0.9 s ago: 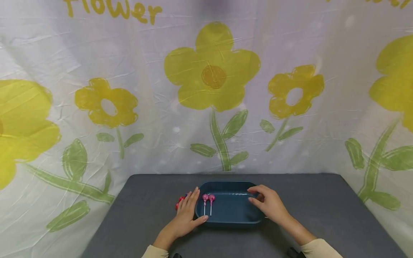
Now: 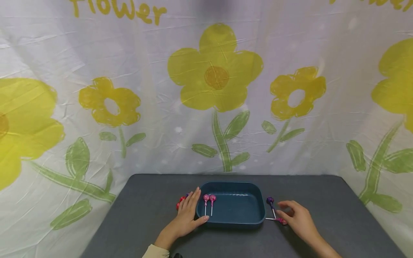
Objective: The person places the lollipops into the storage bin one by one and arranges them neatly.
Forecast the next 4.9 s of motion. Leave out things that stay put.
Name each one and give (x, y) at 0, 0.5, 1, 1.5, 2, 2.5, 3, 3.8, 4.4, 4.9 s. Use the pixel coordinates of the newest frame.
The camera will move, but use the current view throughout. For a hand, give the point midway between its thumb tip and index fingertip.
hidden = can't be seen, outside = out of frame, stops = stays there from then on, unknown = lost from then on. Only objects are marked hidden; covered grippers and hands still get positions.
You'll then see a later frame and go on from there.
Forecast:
pink lollipop: (279, 220) (278, 219) (278, 219) (279, 220) (279, 220) (279, 216) (280, 208) (274, 199) (263, 194) (252, 192)
right hand: (273, 208) (275, 215) (276, 218) (276, 218) (277, 218) (277, 214) (277, 205) (272, 193) (259, 188) (249, 186)

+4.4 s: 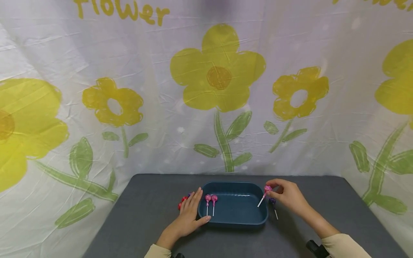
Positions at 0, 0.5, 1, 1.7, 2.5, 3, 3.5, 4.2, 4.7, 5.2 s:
pink lollipop: (265, 194) (254, 193) (248, 192) (239, 192) (229, 193) (224, 195) (223, 199) (221, 201) stops
right hand: (261, 188) (251, 187) (244, 187) (234, 186) (224, 186) (219, 188) (218, 192) (216, 194) stops

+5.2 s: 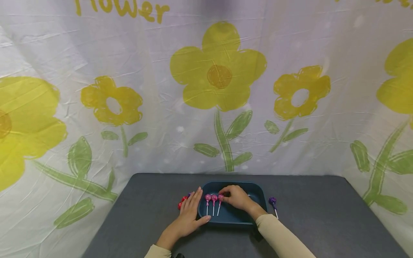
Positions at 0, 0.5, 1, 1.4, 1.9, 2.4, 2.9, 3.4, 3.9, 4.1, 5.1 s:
right hand: (215, 196) (215, 196) (215, 195) (215, 195) (215, 195) (215, 195) (215, 195) (218, 195) (226, 190) (231, 189) (251, 181)

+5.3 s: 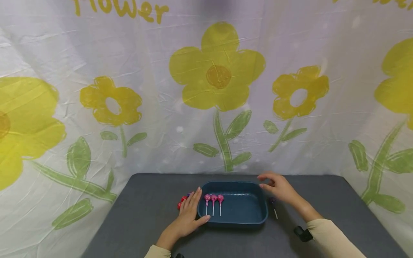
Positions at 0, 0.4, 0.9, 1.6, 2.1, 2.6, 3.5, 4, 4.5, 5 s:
purple lollipop: (274, 206) (274, 206) (274, 206) (274, 206) (274, 206) (274, 205) (274, 202) (271, 195) (263, 193) (256, 192)
right hand: (254, 182) (261, 186) (265, 192) (265, 197) (266, 198) (266, 198) (267, 194) (264, 188) (255, 185) (249, 184)

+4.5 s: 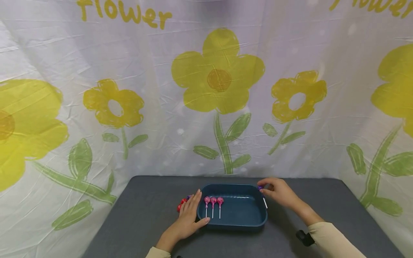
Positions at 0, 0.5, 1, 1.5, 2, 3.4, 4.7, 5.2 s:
purple lollipop: (263, 194) (256, 193) (251, 193) (245, 195) (239, 196) (228, 199) (228, 204) (228, 205)
right hand: (255, 187) (249, 186) (244, 186) (238, 188) (232, 190) (222, 194) (222, 198) (222, 199)

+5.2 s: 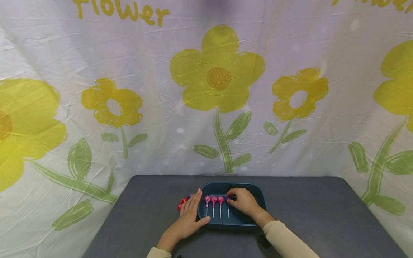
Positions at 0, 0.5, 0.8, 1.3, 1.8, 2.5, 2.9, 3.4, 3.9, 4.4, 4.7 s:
right hand: (223, 198) (222, 198) (222, 198) (222, 198) (222, 198) (225, 196) (231, 193) (245, 191) (254, 199) (257, 205) (257, 204)

